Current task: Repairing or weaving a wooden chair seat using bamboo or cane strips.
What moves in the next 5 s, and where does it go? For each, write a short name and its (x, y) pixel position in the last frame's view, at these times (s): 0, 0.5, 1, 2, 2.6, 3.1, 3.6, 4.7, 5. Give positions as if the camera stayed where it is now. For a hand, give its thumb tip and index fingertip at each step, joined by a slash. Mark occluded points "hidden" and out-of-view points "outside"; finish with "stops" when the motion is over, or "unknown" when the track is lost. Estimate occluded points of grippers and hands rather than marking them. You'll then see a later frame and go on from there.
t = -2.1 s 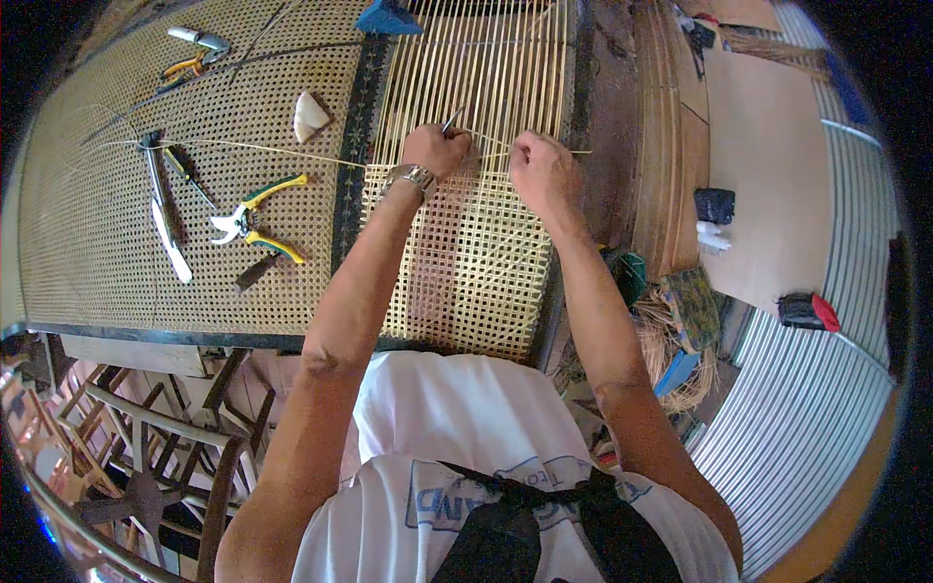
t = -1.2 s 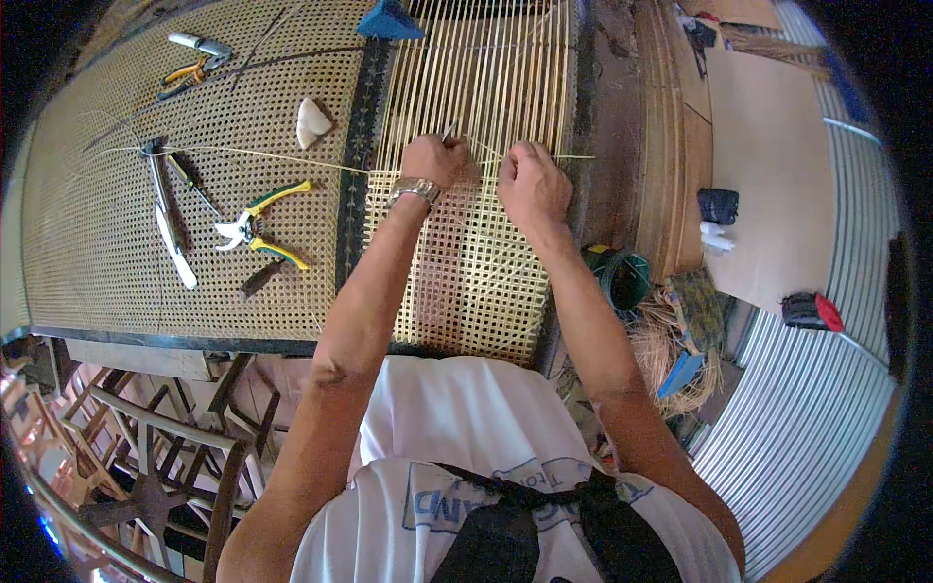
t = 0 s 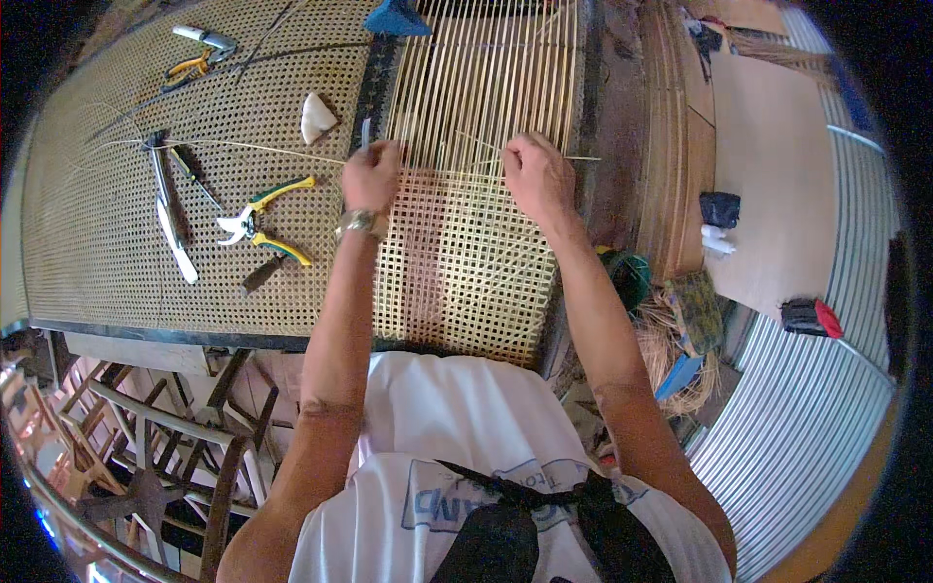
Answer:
long thin cane strip: (485, 144) (484, 141) (481, 141) (469, 136) (469, 136) (462, 137) (464, 136) (461, 136) (437, 157)
small metal weaving blade: (366, 136) (437, 133) (424, 136) (420, 131) (424, 139) (409, 132) (407, 131) (390, 138) (333, 151)
left hand: (399, 145)/(395, 145) (454, 145)/(446, 150) (452, 144)/(446, 158) (435, 148)/(423, 153) (438, 145)/(429, 149) (433, 144)/(432, 153) (429, 140)/(432, 153) (423, 127)/(430, 140) (336, 171)/(333, 170)
right hand: (512, 151)/(517, 153) (510, 146)/(517, 147) (508, 144)/(512, 145) (502, 137)/(501, 136) (501, 134)/(502, 136) (489, 133)/(494, 136) (496, 141)/(498, 136) (491, 135)/(498, 134) (486, 137)/(506, 149)

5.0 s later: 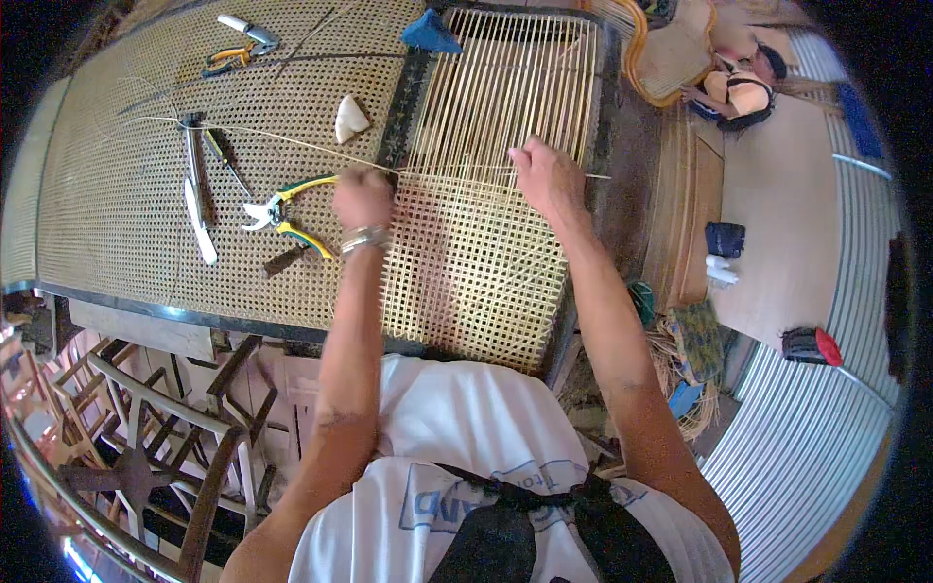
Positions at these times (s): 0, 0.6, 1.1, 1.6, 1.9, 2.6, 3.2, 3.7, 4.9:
long thin cane strip: (459, 168) (439, 169) (402, 166) (502, 195) (567, 196) (450, 150) (464, 149) (460, 156) (446, 153)
small metal weaving blade: (361, 154) (257, 176) (306, 156) (361, 137) (401, 127) (400, 132) (428, 141) (409, 142) (405, 137)
left hand: (362, 173)/(358, 172) (271, 166)/(282, 170) unknown
right hand: (506, 151)/(524, 164) (513, 172)/(510, 165) (424, 158)/(437, 133) (644, 175)/(633, 143) (770, 300)/(769, 298) (488, 161)/(488, 163) (490, 159)/(492, 165) (489, 168)/(491, 170) (472, 164)/(476, 164)

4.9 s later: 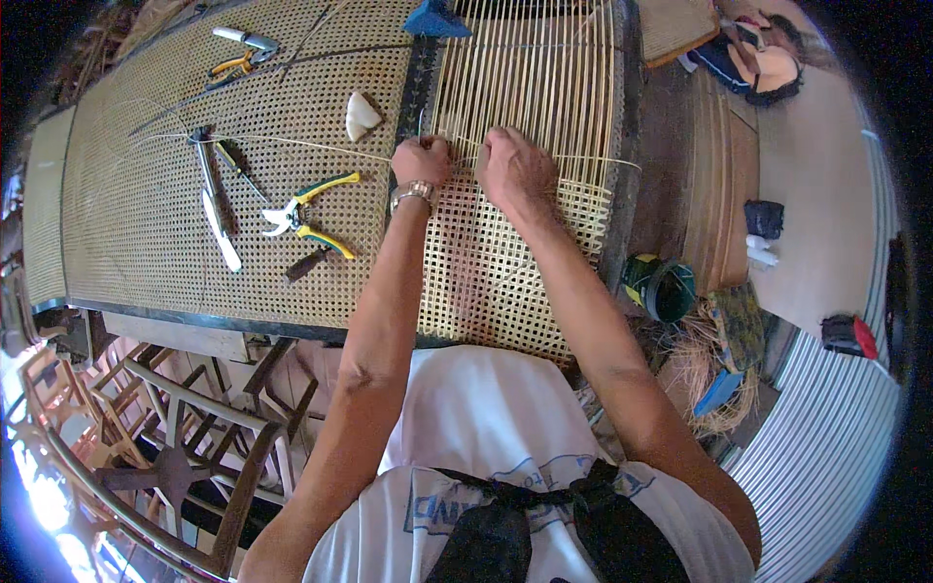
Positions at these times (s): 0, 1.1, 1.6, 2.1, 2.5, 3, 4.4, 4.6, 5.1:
long thin cane strip: (465, 141) (457, 138) (452, 137) (455, 133) (456, 137) (453, 137) (416, 142) (401, 143) (441, 142)
small metal weaving blade: (421, 127) (420, 132) (414, 125) (421, 122) (424, 117) (432, 126) hidden hidden (392, 149)
left hand: (437, 137)/(432, 145) (424, 138)/(418, 141) (425, 128)/(415, 119) (431, 134)/(417, 123) (433, 133)/(414, 130) (426, 130)/(409, 137) (166, 178)/(171, 160) (82, 238)/(77, 222) (378, 152)/(375, 137)
right hand: (493, 151)/(497, 151) (491, 145)/(494, 152) (486, 145)/(486, 144) (478, 133)/(488, 134) (481, 137)/(487, 143) (471, 136)/(481, 141) (430, 137)/(442, 139) (441, 130)/(461, 142) (527, 116)/(549, 102)

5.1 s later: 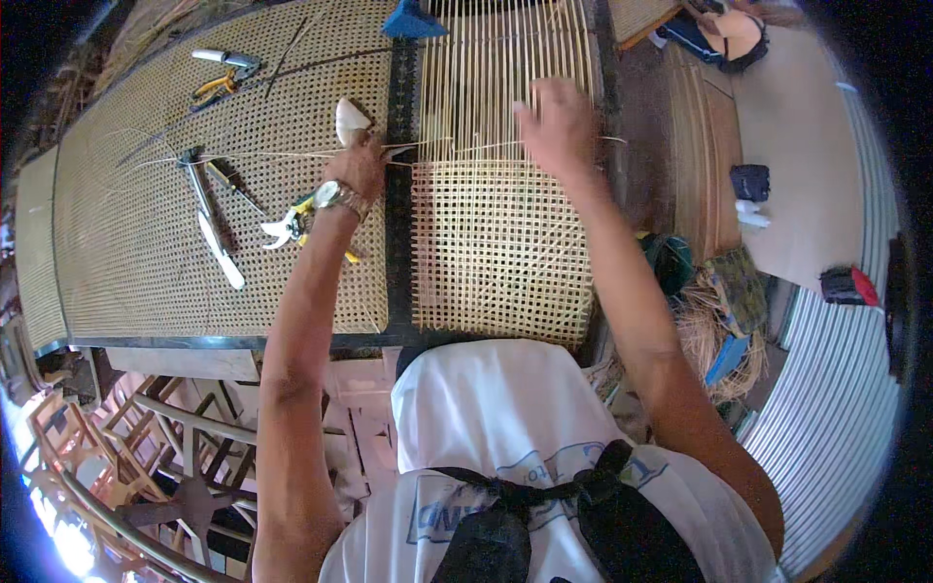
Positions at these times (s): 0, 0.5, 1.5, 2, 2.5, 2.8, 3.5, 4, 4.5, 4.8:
long thin cane strip: (440, 140) (478, 146) (538, 137) (585, 143) (592, 145) (569, 139) (597, 161) (646, 170) (640, 141) (637, 132)
small metal weaving blade: (394, 150) (385, 145) (389, 142) (406, 143) (405, 149) (409, 143) (513, 141) (600, 150) (567, 137) (557, 142)
left hand: (381, 154)/(376, 140) (382, 152)/(369, 157) (376, 147)/(373, 137) (384, 151)/(382, 141) (385, 153)/(381, 148) (403, 145)/(383, 150) (193, 181)/(181, 177) (604, 165)/(591, 141) (586, 138)/(569, 133) (578, 141)/(562, 136)
right hand: (522, 107)/(540, 93) (610, 141)/(640, 136) (681, 174)/(683, 184) (770, 320)/(773, 328) (802, 342)/(801, 346) (811, 324)/(811, 337) (724, 223)/(722, 225) (770, 251)/(770, 233) (700, 254)/(695, 250) (687, 235)/(685, 231)

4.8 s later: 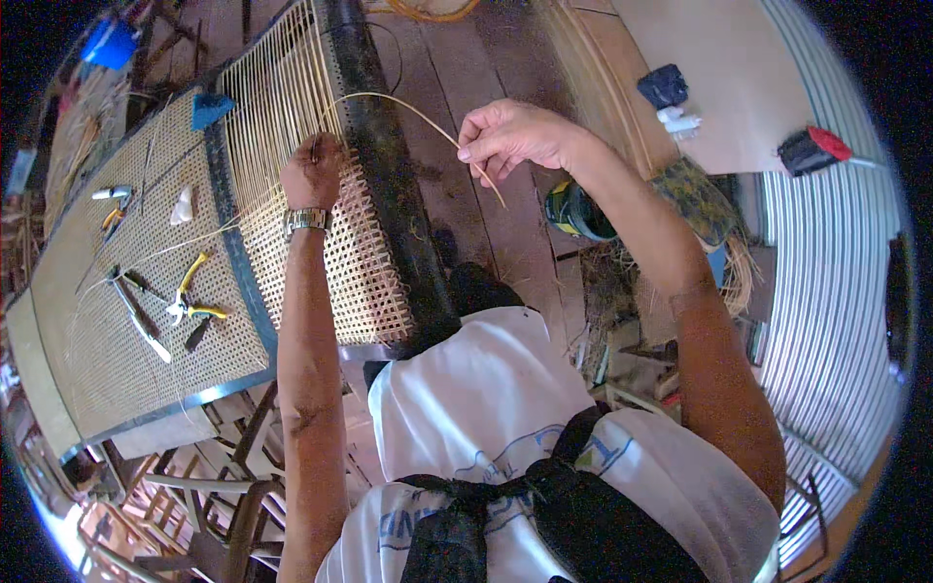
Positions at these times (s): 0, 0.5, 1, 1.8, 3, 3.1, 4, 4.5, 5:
yellow and green pruning shears: (188, 302) (188, 302) (188, 302) (192, 288) (599, 331) (593, 328) (633, 304) (591, 304) (581, 298)
long thin cane strip: (364, 95) (388, 85) (339, 147) (357, 143) (393, 145) (392, 145) (375, 138) (370, 144) (364, 138)
small metal weaving blade: (318, 149) (389, 180) (357, 251) (357, 297) (510, 208) (511, 209) (504, 224) (514, 226) (504, 225)
left hand: (332, 137)/(327, 139) (413, 191)/(420, 194) (386, 260)/(400, 272) (371, 299)/(384, 298) (544, 213)/(544, 223) (542, 215)/(541, 224) (538, 237)/(537, 247) (547, 235)/(541, 250) (534, 222)/(531, 233)
right hand: (463, 158)/(468, 155) (484, 171)/(487, 173) (554, 289)/(567, 290) (201, 265)/(195, 259) (591, 341)/(593, 306) (579, 341)/(581, 306) (623, 303)/(613, 272) (573, 309)/(557, 277) (560, 301)/(549, 275)

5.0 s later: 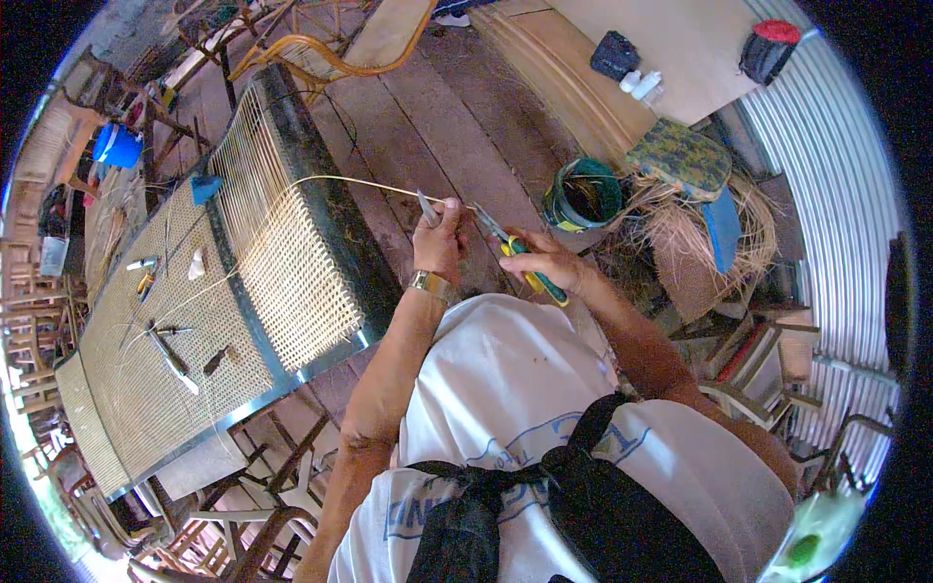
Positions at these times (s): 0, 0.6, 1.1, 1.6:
yellow and green pruning shears: (520, 254) (521, 251) (238, 309) (209, 329)
long thin cane strip: (313, 178) (301, 182) (276, 200) (285, 195)
small metal weaving blade: (427, 208) (420, 211) (336, 344) (292, 430)
left hand: (453, 197)/(457, 210) (449, 204)/(458, 214) (405, 325)/(403, 326) (297, 434)/(303, 428)
right hand: (505, 265)/(493, 246) (510, 256)/(498, 233) (280, 309)/(254, 266) (214, 334)/(223, 324)

